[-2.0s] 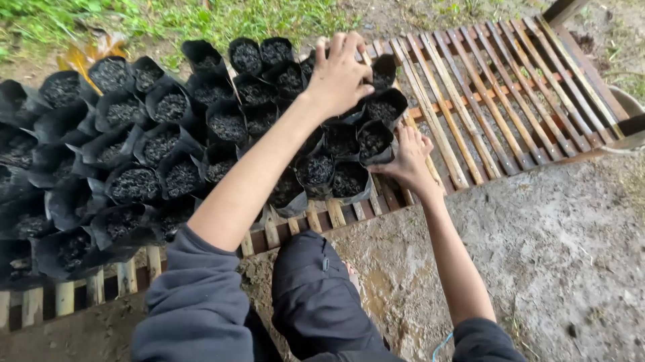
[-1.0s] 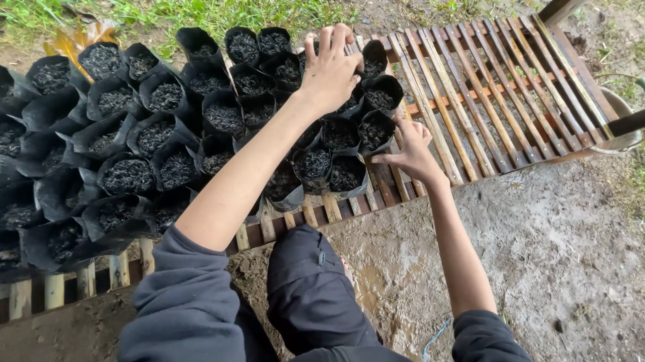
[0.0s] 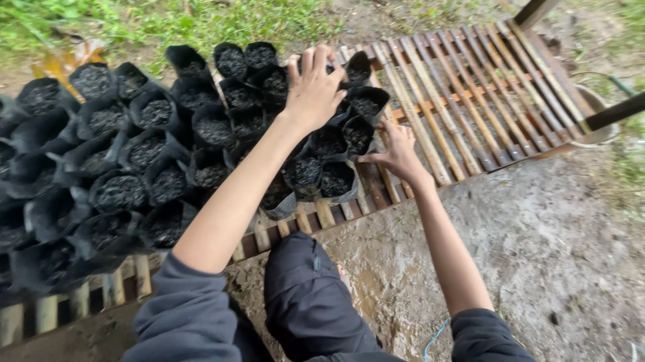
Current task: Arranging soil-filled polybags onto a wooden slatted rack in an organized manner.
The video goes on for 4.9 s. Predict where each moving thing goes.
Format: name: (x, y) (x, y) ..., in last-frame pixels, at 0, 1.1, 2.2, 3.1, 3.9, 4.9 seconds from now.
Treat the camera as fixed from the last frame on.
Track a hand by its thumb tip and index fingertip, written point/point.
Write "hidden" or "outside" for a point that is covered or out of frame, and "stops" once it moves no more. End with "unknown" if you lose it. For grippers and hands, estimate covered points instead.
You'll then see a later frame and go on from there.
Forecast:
left hand: (345, 92)/(338, 83) (166, 142)/(152, 147) (188, 163)/(177, 163) (160, 155)/(141, 169) outside outside
right hand: (358, 158)/(374, 124) (371, 116)/(376, 87) (202, 152)/(204, 149) (199, 145)/(204, 138) outside outside

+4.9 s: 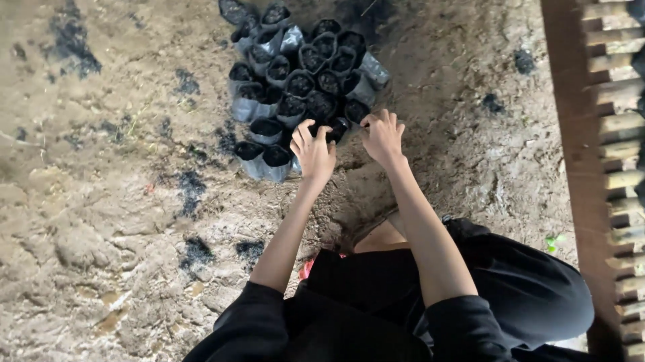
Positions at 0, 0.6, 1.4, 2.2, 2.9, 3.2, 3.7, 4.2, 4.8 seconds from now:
black soil-filled polybag: (356, 112) (356, 112) (367, 122) (553, 146) outside outside outside outside outside
left hand: (332, 145)/(328, 134) (344, 153)/(336, 130) (353, 145)/(347, 120) (579, 173)/(536, 127) outside outside outside outside outside
right hand: (363, 131)/(365, 127) (364, 120)/(372, 135) (387, 127)/(381, 143) (600, 159)/(575, 167) outside outside outside outside outside

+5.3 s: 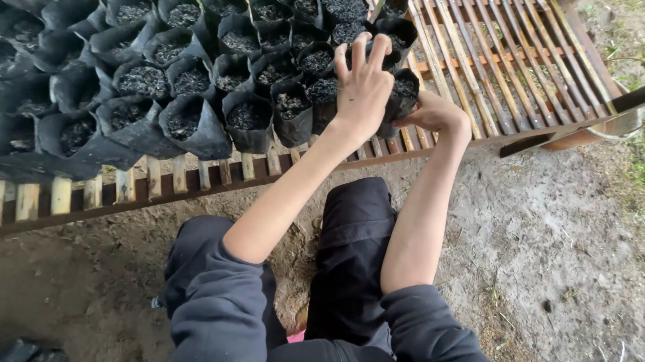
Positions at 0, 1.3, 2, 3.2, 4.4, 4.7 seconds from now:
black soil-filled polybag: outside outside outside outside outside (44, 331)
left hand: (374, 95)/(381, 99) (382, 88)/(379, 85) (378, 78)/(364, 63) outside outside outside
right hand: (393, 128)/(402, 120) (394, 122)/(400, 112) (417, 57)/(413, 46) outside outside outside/(16, 345)

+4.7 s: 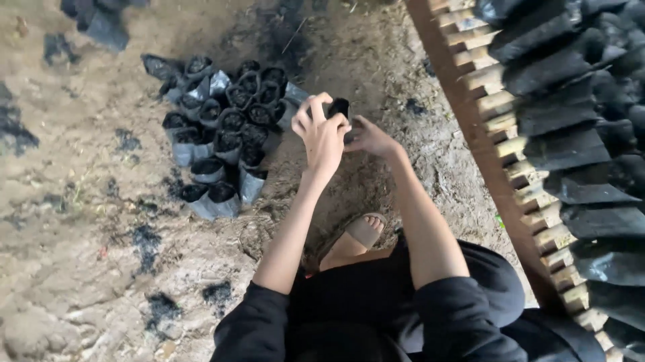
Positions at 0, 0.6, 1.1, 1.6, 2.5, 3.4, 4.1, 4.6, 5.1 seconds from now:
black soil-filled polybag: (339, 116) (579, 124) outside outside outside outside outside outside outside
left hand: (350, 126)/(342, 130) (586, 129)/(597, 134) outside outside outside outside outside outside outside
right hand: (344, 150)/(351, 115) (521, 157)/(545, 152) outside outside outside outside outside outside outside

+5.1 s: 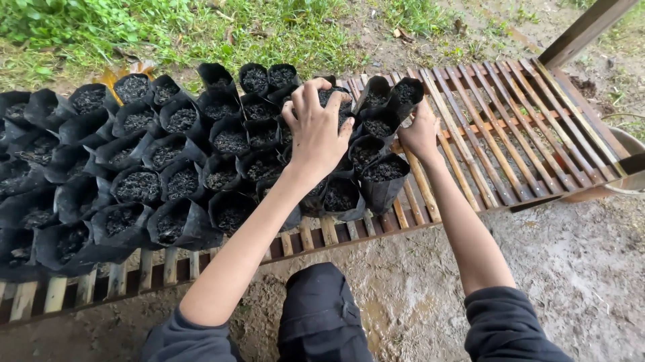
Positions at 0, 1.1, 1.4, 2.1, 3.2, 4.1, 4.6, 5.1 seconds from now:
black soil-filled polybag: hidden hidden hidden hidden outside outside (233, 172) (449, 110)
left hand: (346, 122)/(343, 106) (293, 140)/(292, 127) (147, 265)/(147, 250) outside outside outside (236, 178)/(205, 202) (435, 115)/(428, 118)
right hand: (392, 120)/(409, 101) (340, 139)/(336, 129) (185, 265)/(178, 250) outside outside outside (240, 216)/(250, 167) (428, 126)/(452, 115)

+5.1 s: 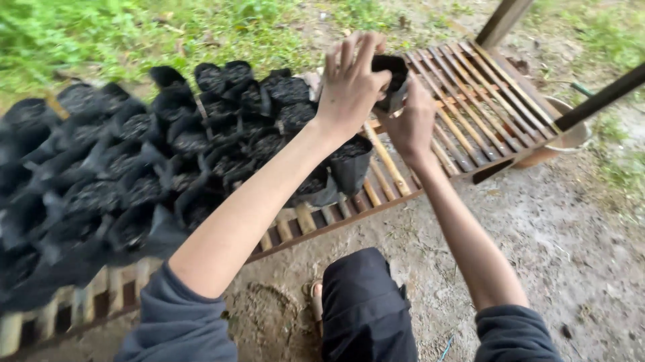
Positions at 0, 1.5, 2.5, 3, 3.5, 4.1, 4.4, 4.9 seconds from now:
black soil-filled polybag: (390, 82) (366, 110) (368, 114) (365, 114) (365, 118) (367, 117) (367, 112) hidden
left hand: (378, 89)/(372, 91) (327, 96)/(345, 79) (341, 85)/(348, 83) (347, 89)/(353, 80) (352, 94)/(359, 89) (352, 96)/(355, 91) (343, 122)/(333, 110) (185, 165)/(168, 152)
right hand: (376, 102)/(395, 88) (356, 139)/(370, 116) (355, 140)/(372, 127) (352, 137)/(369, 126) (355, 140)/(369, 123) (362, 140)/(368, 125) (362, 135)/(376, 115) (244, 162)/(244, 154)

